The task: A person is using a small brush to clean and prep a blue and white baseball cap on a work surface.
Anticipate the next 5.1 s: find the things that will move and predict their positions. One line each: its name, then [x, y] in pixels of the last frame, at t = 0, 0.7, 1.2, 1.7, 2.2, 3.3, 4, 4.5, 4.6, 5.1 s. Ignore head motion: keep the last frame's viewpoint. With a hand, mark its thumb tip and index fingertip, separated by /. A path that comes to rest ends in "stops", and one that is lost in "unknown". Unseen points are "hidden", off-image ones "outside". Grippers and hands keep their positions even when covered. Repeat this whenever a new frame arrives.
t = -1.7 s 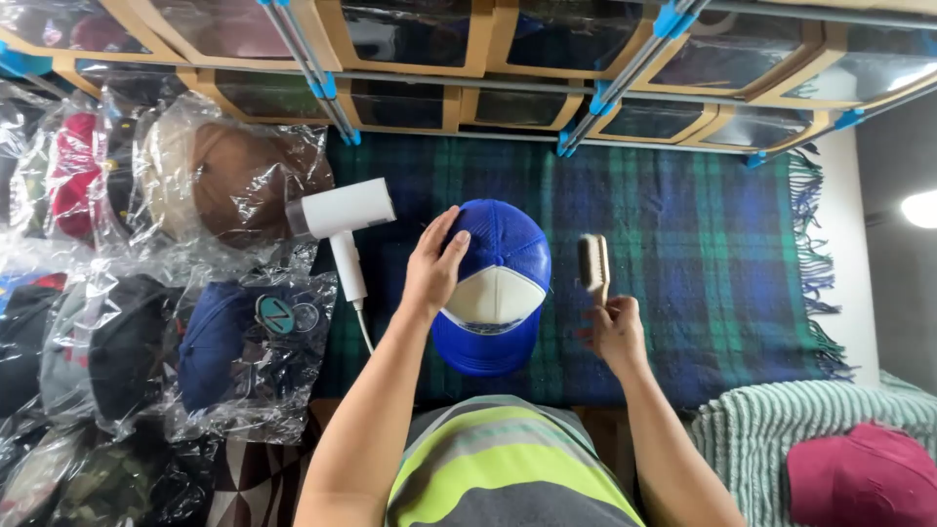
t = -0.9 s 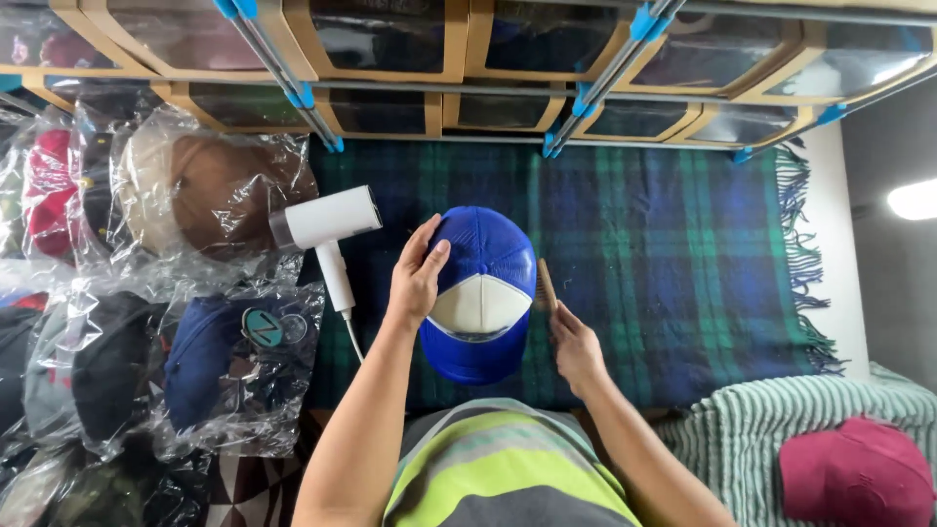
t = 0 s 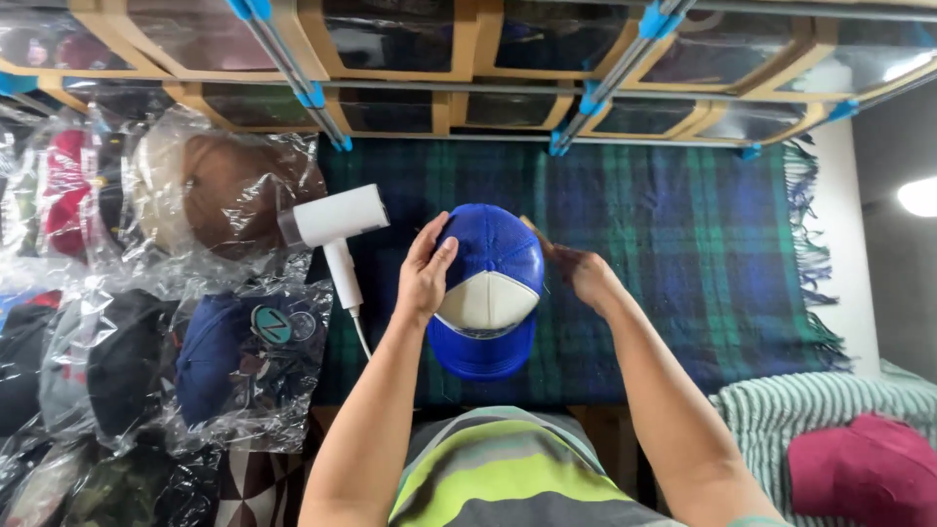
wooden cleaning brush: [539, 240] [524, 279] [515, 209] [551, 214] [566, 280] [500, 329] [537, 267] [555, 289] [554, 284] [561, 280]
right hand: [559, 265]/[551, 250] [549, 323]/[546, 295] [547, 231]/[541, 221] [575, 246]/[568, 234] [577, 327]/[576, 306] [523, 357]/[529, 334] [552, 309]/[550, 300] [568, 314]/[559, 313] [569, 324]/[569, 310] [572, 313]/[558, 310]

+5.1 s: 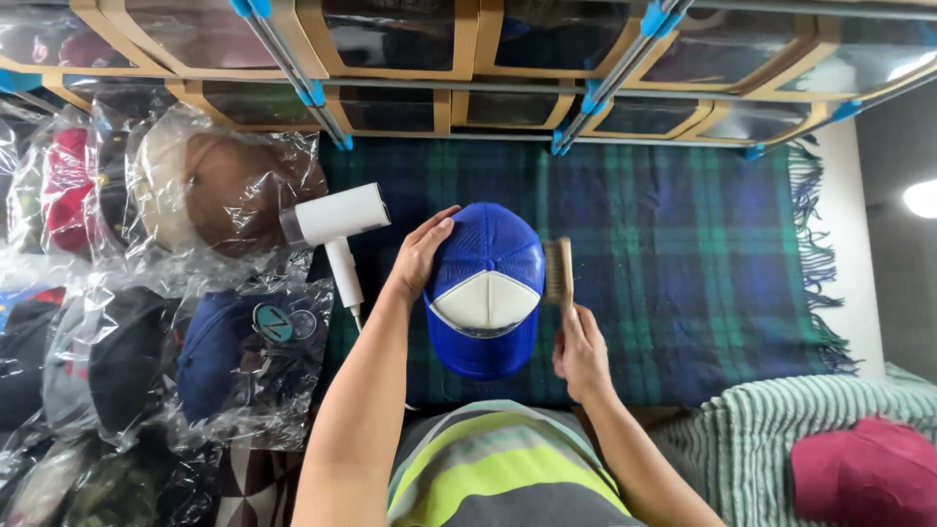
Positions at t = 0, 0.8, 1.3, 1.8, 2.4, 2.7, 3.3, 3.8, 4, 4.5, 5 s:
wooden cleaning brush: [561, 278] [555, 261] [556, 279] [564, 295] [529, 203] [541, 216] [580, 265] [447, 239] [445, 237] [462, 189] [462, 194]
left hand: [457, 221]/[463, 206] [456, 221]/[464, 209] [456, 221]/[464, 208] [456, 223]/[464, 210] [456, 219]/[461, 207] [455, 221]/[463, 209] [445, 221]/[440, 204] [438, 277]/[426, 241] [429, 266]/[417, 240] [437, 210]/[445, 182] [441, 218]/[440, 192]
right hand: [571, 311]/[558, 308] [570, 282]/[563, 284] [556, 336]/[562, 306] [577, 333]/[580, 317] [558, 229]/[549, 235] [563, 244]/[556, 243] [581, 306]/[578, 295] [503, 280]/[505, 263] [508, 278]/[506, 264] [498, 267]/[501, 260] [509, 248]/[510, 237]

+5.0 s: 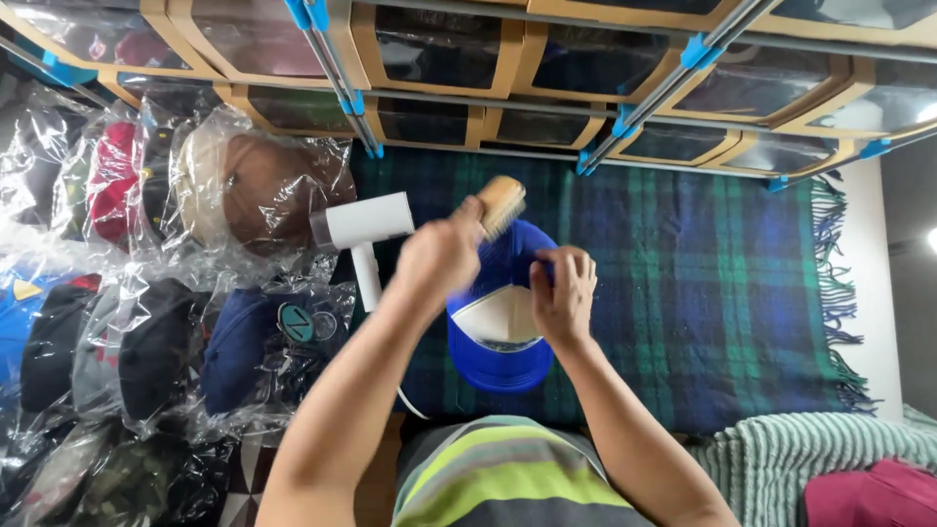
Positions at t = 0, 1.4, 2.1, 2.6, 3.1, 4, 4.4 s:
wooden cleaning brush: [495, 209] [442, 306] [430, 317] [399, 284] [502, 331] [476, 316] [439, 295]
left hand: [473, 232]/[472, 206] [438, 345]/[421, 315] [401, 304]/[401, 309] [367, 291]/[359, 296] [487, 358]/[473, 352] [451, 346]/[443, 328] [426, 324]/[428, 313]
right hand: [537, 265]/[538, 255] [530, 225]/[525, 217] stops

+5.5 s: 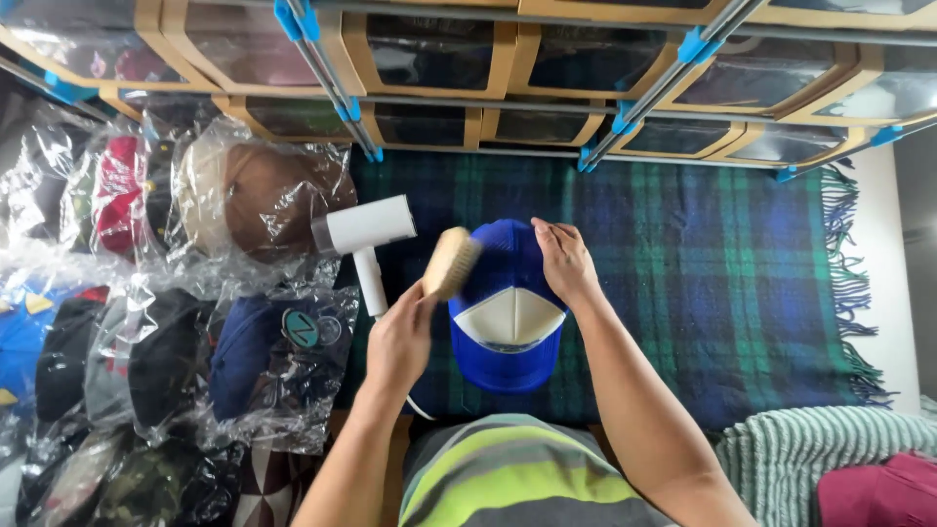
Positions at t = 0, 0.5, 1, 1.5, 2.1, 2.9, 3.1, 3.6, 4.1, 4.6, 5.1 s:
wooden cleaning brush: [448, 269] [501, 214] [480, 206] [518, 258] [443, 249] [433, 310] [476, 288] [440, 328] [436, 316] [448, 293] [444, 319]
left hand: [429, 298]/[426, 282] [472, 222]/[468, 230] [463, 212]/[455, 220] [483, 277]/[486, 253] [418, 269]/[420, 271] [428, 330]/[427, 324] [460, 329]/[447, 306] [436, 350]/[437, 344] [400, 311]/[410, 308] [437, 330]/[427, 323] [441, 352]/[449, 348]
right hand: [544, 224]/[534, 224] [562, 238]/[551, 229] [564, 238]/[551, 228] [565, 240]/[554, 233] [534, 229]/[530, 220] stops

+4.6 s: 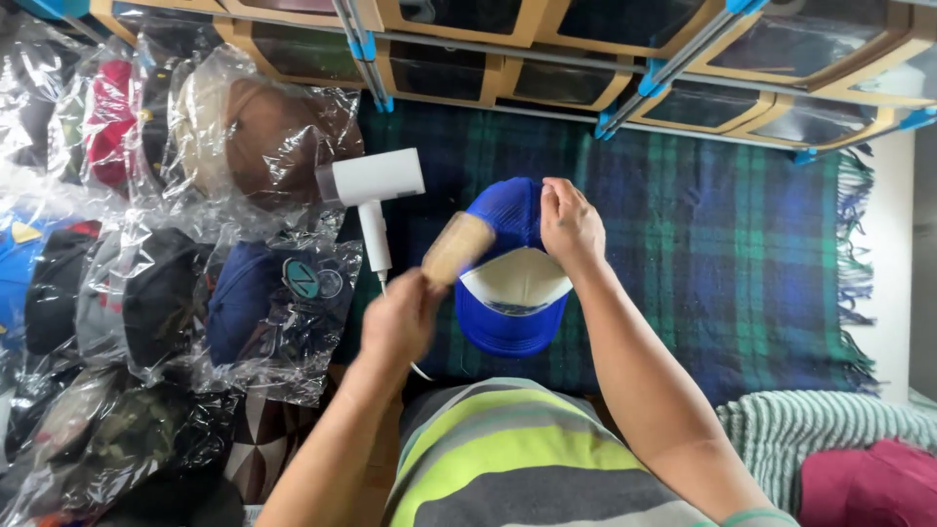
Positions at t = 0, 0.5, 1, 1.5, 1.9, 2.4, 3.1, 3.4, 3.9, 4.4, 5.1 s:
wooden cleaning brush: [454, 253] [447, 282] [452, 206] [486, 240] [535, 187] [566, 199] [602, 262] [598, 277] [575, 205] [601, 251] [514, 348]
left hand: [442, 290]/[432, 282] [443, 314]/[451, 311] [435, 218]/[434, 216] [510, 277]/[506, 281] [481, 239]/[466, 211] [488, 212]/[483, 194] [502, 174]/[508, 180] stops
right hand: [548, 187]/[545, 184] [548, 190]/[542, 187] [554, 183]/[538, 180] [509, 303]/[518, 254] [574, 220]/[568, 192] [585, 202]/[588, 207] [613, 300]/[609, 284] [608, 317]/[604, 301] [590, 223]/[585, 237] [612, 289]/[605, 278] [549, 357]/[548, 348]

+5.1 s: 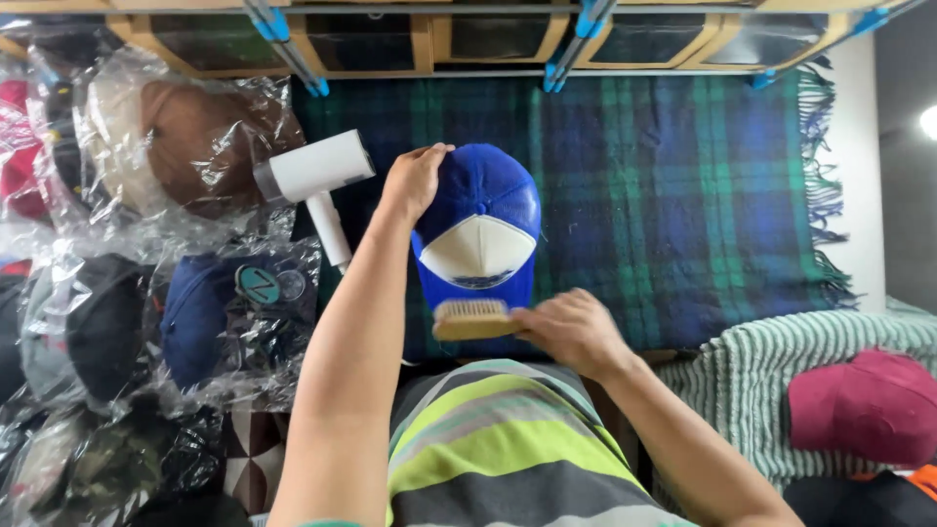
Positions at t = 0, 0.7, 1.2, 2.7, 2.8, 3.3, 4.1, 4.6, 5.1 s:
wooden cleaning brush: [479, 321] [556, 279] [473, 329] [464, 342] [494, 311] [557, 285] [459, 298] [440, 293] [547, 295]
left hand: [445, 146]/[450, 152] [440, 148]/[445, 153] [380, 263]/[426, 263] [429, 291]/[433, 292] [426, 290]/[431, 294] [424, 290]/[430, 293] [398, 291]/[431, 302] [376, 292]/[434, 301] [430, 293]/[435, 297]
right hand: [516, 324]/[513, 316] [578, 303]/[587, 285] [515, 342]/[502, 317] [499, 344]/[495, 330] [528, 318]/[525, 307] [581, 296]/[585, 282] [501, 316]/[499, 303] [473, 318]/[472, 305] [573, 315]/[578, 304]

